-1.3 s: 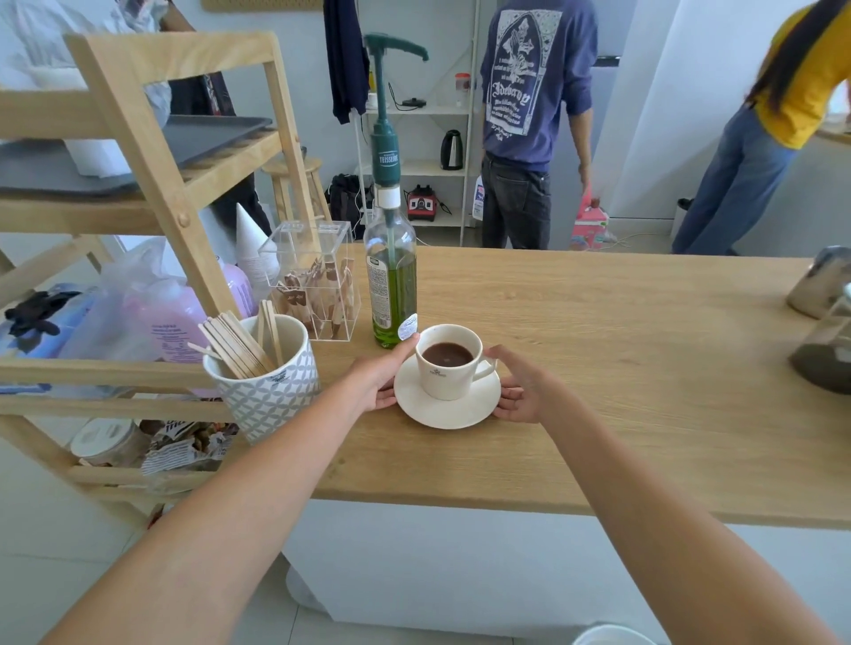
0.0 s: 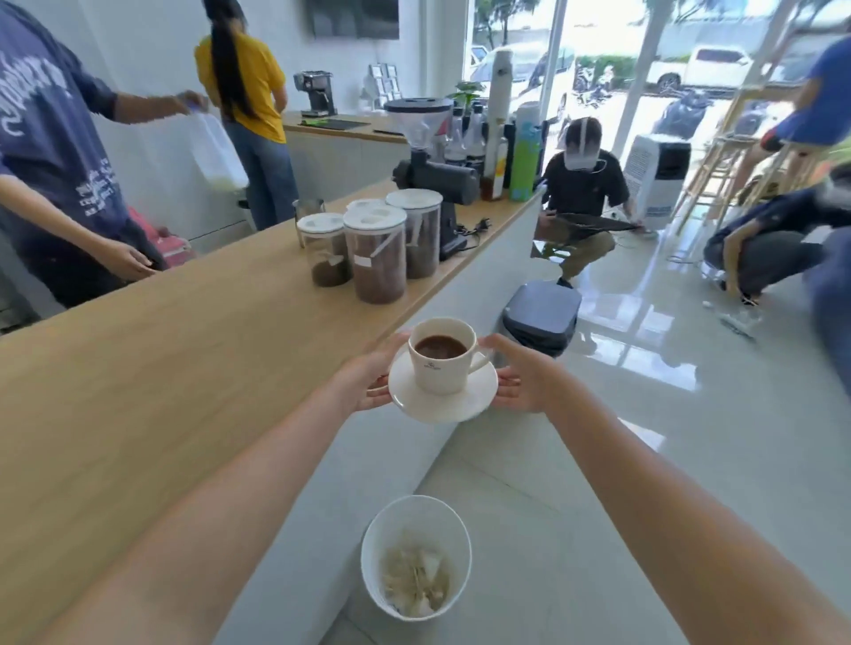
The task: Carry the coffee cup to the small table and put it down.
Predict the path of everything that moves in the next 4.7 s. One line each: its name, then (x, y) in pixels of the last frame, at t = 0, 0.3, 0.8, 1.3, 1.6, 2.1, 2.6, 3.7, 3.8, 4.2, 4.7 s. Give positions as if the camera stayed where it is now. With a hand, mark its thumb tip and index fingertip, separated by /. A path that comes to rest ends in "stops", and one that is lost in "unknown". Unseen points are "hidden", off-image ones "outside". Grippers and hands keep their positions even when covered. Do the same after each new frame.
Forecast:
white coffee cup with saucer: (443, 370) (615, 401) outside outside outside outside outside outside outside outside outside
left hand: (415, 329)/(401, 361) (597, 356)/(570, 386) outside outside outside outside outside outside outside outside outside
right hand: (473, 347)/(480, 367) (659, 385)/(665, 411) outside outside outside outside outside outside outside outside outside

